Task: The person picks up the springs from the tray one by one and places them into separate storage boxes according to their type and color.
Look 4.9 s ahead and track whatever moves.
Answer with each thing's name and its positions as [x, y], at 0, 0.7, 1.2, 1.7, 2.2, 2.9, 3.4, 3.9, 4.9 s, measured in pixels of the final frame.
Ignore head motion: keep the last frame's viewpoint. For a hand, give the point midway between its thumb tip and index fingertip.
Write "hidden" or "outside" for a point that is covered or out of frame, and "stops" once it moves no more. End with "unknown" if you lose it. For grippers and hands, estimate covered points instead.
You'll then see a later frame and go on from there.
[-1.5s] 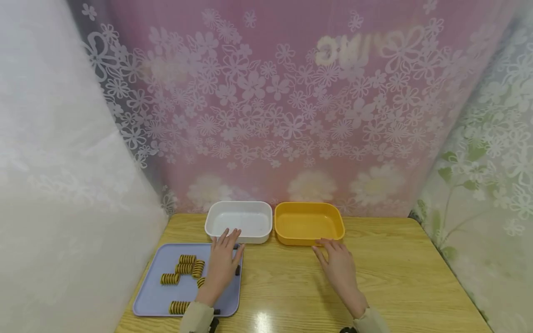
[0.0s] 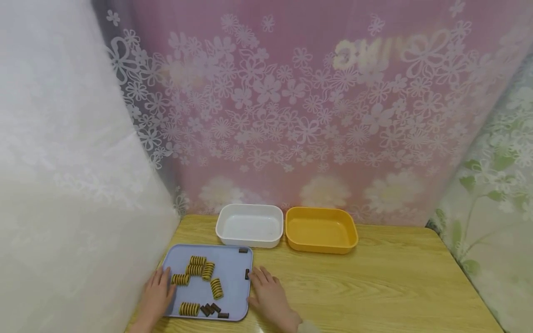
light blue plastic tray: [202, 281] [203, 282] [205, 282] [211, 282] [216, 282] [224, 282] [229, 284] [235, 284] [235, 284]
yellow coil spring: [181, 279] [181, 279] [182, 279] [188, 279] [194, 280] [201, 280] [205, 281] [211, 281] [212, 281]
yellow coil spring: [198, 261] [198, 261] [200, 260] [206, 261] [211, 261] [217, 262] [222, 262] [227, 262] [228, 262]
yellow coil spring: [194, 270] [194, 270] [196, 269] [202, 270] [207, 270] [215, 271] [219, 271] [224, 272] [225, 271]
yellow coil spring: [190, 309] [189, 309] [191, 309] [198, 310] [204, 310] [211, 311] [217, 311] [223, 312] [223, 313]
left hand: [179, 276] [177, 279] [178, 279] [183, 281] [189, 281] [198, 283] [203, 283] [209, 284] [197, 277]

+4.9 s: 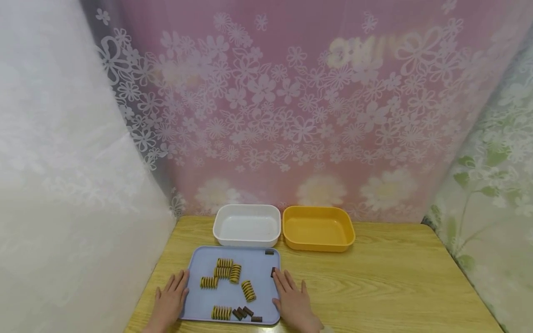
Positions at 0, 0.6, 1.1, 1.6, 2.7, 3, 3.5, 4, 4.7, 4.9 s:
light blue plastic tray: [233, 285] [234, 284] [245, 284] [252, 285] [271, 286] [276, 286] [285, 286] [291, 286] stops
yellow coil spring: [209, 282] [209, 283] [221, 284] [230, 283] [248, 285] [254, 285] [262, 285] [268, 285] stops
yellow coil spring: [225, 263] [225, 263] [236, 264] [244, 264] [262, 265] [267, 265] [274, 264] [281, 264] stops
yellow coil spring: [222, 272] [222, 272] [233, 274] [243, 273] [261, 274] [266, 274] [274, 274] [281, 274] stops
yellow coil spring: [222, 314] [222, 313] [234, 314] [245, 314] [265, 316] [271, 316] [281, 316] [288, 316] stops
left hand: [194, 279] [196, 279] [204, 281] [213, 281] [232, 283] [238, 282] [246, 282] unknown
right hand: [278, 286] [279, 286] [291, 286] [300, 285] [319, 286] [326, 286] [334, 286] [341, 287] [333, 284] [334, 284]

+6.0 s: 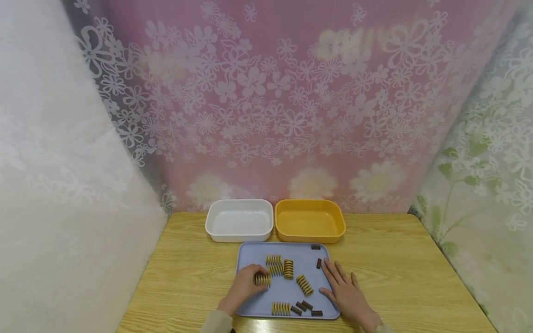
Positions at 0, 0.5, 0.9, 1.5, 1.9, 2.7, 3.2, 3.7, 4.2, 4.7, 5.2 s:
yellow coil spring: [262, 279] [262, 276] [258, 265] [241, 237] [240, 223] [238, 225] [238, 227] stops
left hand: [273, 280] [274, 278] [270, 264] [253, 236] [250, 223] [246, 228] [249, 222] [259, 218] [271, 234] [284, 250] [288, 263]

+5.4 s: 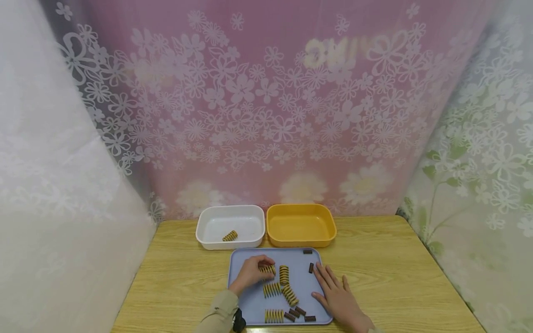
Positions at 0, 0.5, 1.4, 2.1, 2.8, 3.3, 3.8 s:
yellow coil spring: [266, 269] [265, 260] [241, 239] [221, 224] [223, 231] stops
left hand: [280, 270] [278, 261] [254, 237] [233, 224] [232, 230] [243, 219] [267, 239]

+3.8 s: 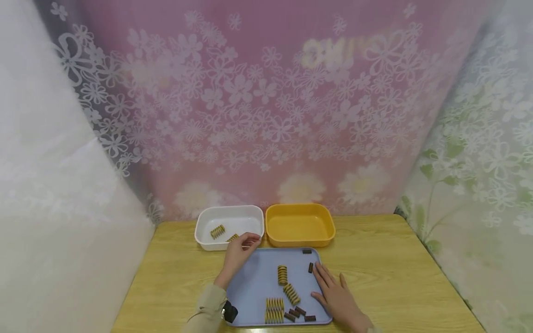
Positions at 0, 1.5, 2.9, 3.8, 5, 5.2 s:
yellow coil spring: [275, 304] [271, 291] [255, 241] [250, 232] [250, 238] [250, 238]
left hand: [266, 239] [279, 292] [261, 241] [256, 230] [275, 250] [278, 266]

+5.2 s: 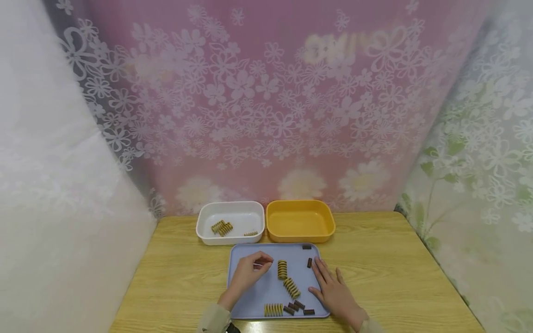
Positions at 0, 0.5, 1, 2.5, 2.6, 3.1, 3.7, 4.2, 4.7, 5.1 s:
yellow coil spring: [274, 310] [274, 310] [273, 307] [250, 227] [247, 222] [239, 227] [241, 232] stops
left hand: [278, 262] [281, 303] [281, 306] [258, 227] [254, 223] [246, 226] [247, 226] [263, 218] [275, 235] [288, 254]

